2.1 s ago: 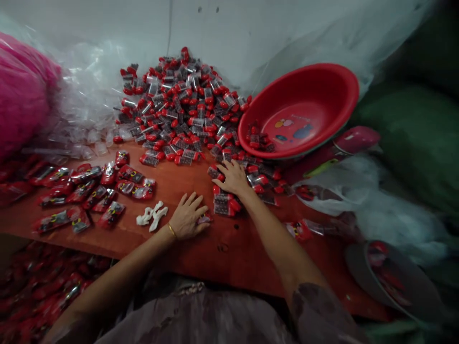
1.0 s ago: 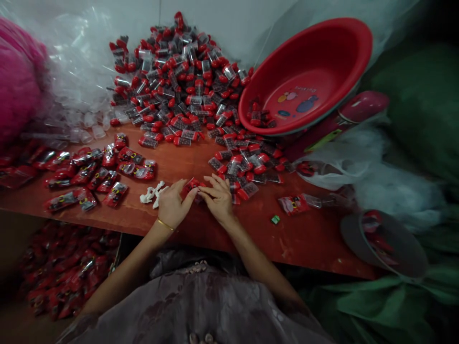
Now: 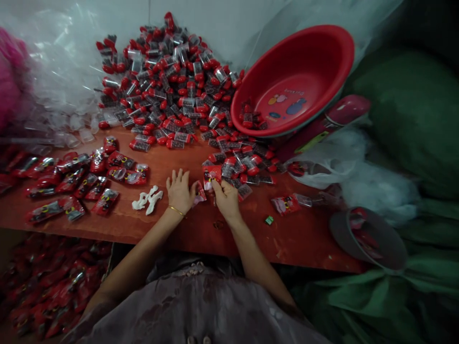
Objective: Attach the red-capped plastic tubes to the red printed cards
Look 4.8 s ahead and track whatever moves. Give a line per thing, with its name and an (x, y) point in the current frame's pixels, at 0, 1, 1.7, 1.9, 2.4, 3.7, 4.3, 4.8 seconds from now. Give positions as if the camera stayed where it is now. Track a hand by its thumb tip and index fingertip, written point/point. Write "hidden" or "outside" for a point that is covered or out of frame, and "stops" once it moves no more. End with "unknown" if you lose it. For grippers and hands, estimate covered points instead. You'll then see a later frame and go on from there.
red printed card packet: (212, 176) (216, 193) (218, 201) (219, 204) (227, 205) (223, 189) (227, 184) (225, 184)
red-capped plastic tube: hidden hidden (243, 221) (240, 223) (238, 216) (237, 209) (234, 207) (231, 205)
left hand: (195, 182)/(191, 175) (221, 188)/(212, 192) (222, 192)/(213, 198) (223, 194)/(216, 200) (230, 200)/(224, 199) (240, 199)/(238, 205) (234, 196)/(233, 210) (235, 193)/(237, 205)
right hand: (214, 180)/(214, 193) (247, 200)/(243, 181) (241, 229)/(244, 212) (238, 233)/(242, 215) (234, 222)/(241, 210) (239, 216)/(233, 214) (233, 217)/(226, 215) (233, 215)/(223, 217)

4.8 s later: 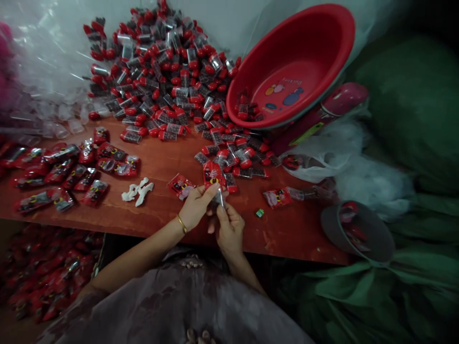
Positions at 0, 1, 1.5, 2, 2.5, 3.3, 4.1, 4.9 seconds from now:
red printed card packet: (213, 176) (220, 188) (247, 206) (250, 218) (254, 217) (258, 219) (257, 223) (261, 208)
red-capped plastic tube: (218, 197) (230, 205) (250, 218) hidden hidden hidden hidden hidden
left hand: (220, 184)/(224, 196) (230, 198)/(228, 212) (243, 212)/(244, 213) (237, 221)/(243, 216) (242, 219)/(246, 211) (241, 224)/(244, 223) (250, 226)/(250, 220) (254, 219)/(254, 218)
right hand: (219, 206)/(211, 209) (231, 211)/(223, 207) (249, 219)/(248, 208) (241, 219)/(244, 216) (242, 220)/(245, 217) (245, 220)/(246, 216) (251, 225)/(251, 221) (253, 223)/(247, 221)

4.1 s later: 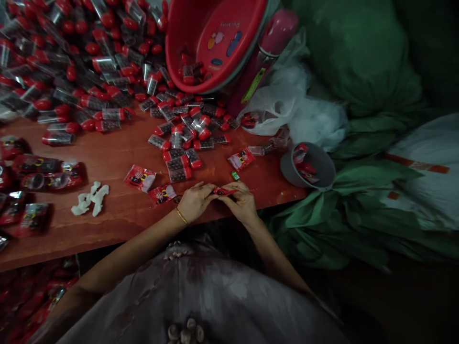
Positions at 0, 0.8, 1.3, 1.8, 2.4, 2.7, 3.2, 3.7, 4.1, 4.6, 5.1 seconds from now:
red printed card packet: (224, 191) (221, 177) (217, 186) (210, 179) (199, 169) (194, 175) (152, 145) (182, 162) (189, 170) (207, 179) (205, 185)
red-capped plastic tube: hidden hidden hidden hidden (204, 191) (201, 191) (208, 191) (216, 183) (217, 180) hidden hidden
left hand: (218, 196)/(218, 190) (215, 189)/(217, 188) (211, 195)/(209, 194) (207, 190)/(210, 189) (194, 175)/(196, 173) (188, 171)/(189, 175) (150, 140)/(148, 153) (179, 160)/(174, 165) (188, 172)/(182, 176) (200, 178)/(197, 178) (202, 183)/(196, 191)
right hand: (218, 195)/(218, 191) (217, 193)/(212, 193) (228, 175)/(229, 181) (234, 167)/(233, 171) (201, 190)/(202, 198) (200, 195)/(202, 202) (207, 196)/(208, 204) (213, 188)/(215, 192) (216, 185)/(224, 176) (213, 184)/(209, 186) (220, 184)/(206, 187)

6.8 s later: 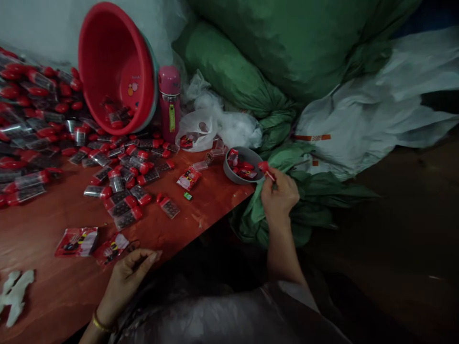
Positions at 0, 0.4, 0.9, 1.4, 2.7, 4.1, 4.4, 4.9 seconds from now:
red-capped plastic tube: (169, 205) (169, 205) (170, 208) (158, 220) hidden (164, 221) stops
red printed card packet: (113, 249) (113, 249) (113, 249) (113, 249) (113, 249) (107, 256) (105, 261) (95, 267)
left hand: (156, 255)/(157, 256) (155, 247)/(157, 249) (143, 254)/(146, 259) (143, 223)/(155, 219) (153, 240)/(155, 242) (103, 285)/(106, 270) (102, 286)/(95, 271) (78, 283)/(91, 275)
right hand: (265, 178)/(262, 169) (242, 166)/(241, 167) (163, 217)/(166, 200) (156, 230)/(157, 215) (129, 226)/(133, 214) (113, 262)/(111, 253) (111, 264)/(107, 263) (93, 272)/(92, 248)

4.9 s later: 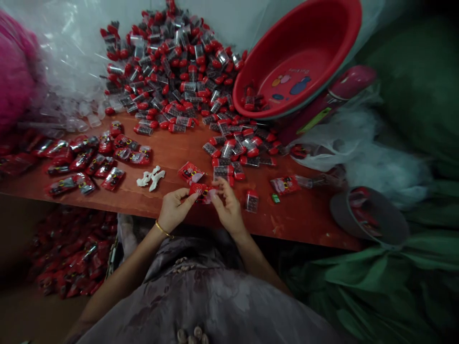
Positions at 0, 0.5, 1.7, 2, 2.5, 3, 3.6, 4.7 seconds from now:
red-capped plastic tube: (252, 201) (252, 201) (243, 209) (233, 211) (225, 216) (220, 207) (212, 198) (199, 190)
red printed card packet: (203, 193) (208, 192) (217, 189) (213, 192) (210, 198) (207, 191) (199, 183) (189, 174)
left hand: (198, 195)/(200, 196) (210, 198)/(209, 196) (217, 186)/(212, 191) (213, 187)/(206, 197) (212, 191)/(212, 196) (215, 197)/(210, 198) (209, 191)/(212, 196) (199, 182)/(208, 184)
right hand: (211, 195)/(211, 181) (215, 191)/(217, 207) (246, 214)/(240, 220) (237, 217)/(231, 219) (231, 214)/(227, 223) (224, 208)/(220, 216) (215, 202)/(211, 209) (203, 198)/(198, 204)

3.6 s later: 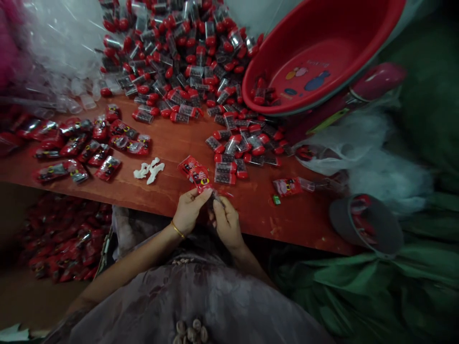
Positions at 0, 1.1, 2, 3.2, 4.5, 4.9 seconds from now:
red-capped plastic tube: (213, 197) (200, 188) hidden hidden hidden hidden
red printed card packet: (201, 180) (190, 170) hidden hidden hidden hidden
red-capped plastic tube: (225, 178) (225, 178) (225, 178) (225, 178) (222, 191) (225, 189)
left hand: (211, 190)/(214, 195) (202, 180)/(210, 183) (67, 215)/(80, 205) (195, 198)/(190, 186) (200, 179)/(196, 183) (199, 177)/(197, 185)
right hand: (216, 201)/(211, 208) (203, 197)/(198, 202) (197, 183)/(194, 176) (205, 195)/(201, 192) (221, 192)/(220, 182) (220, 190)/(231, 183)

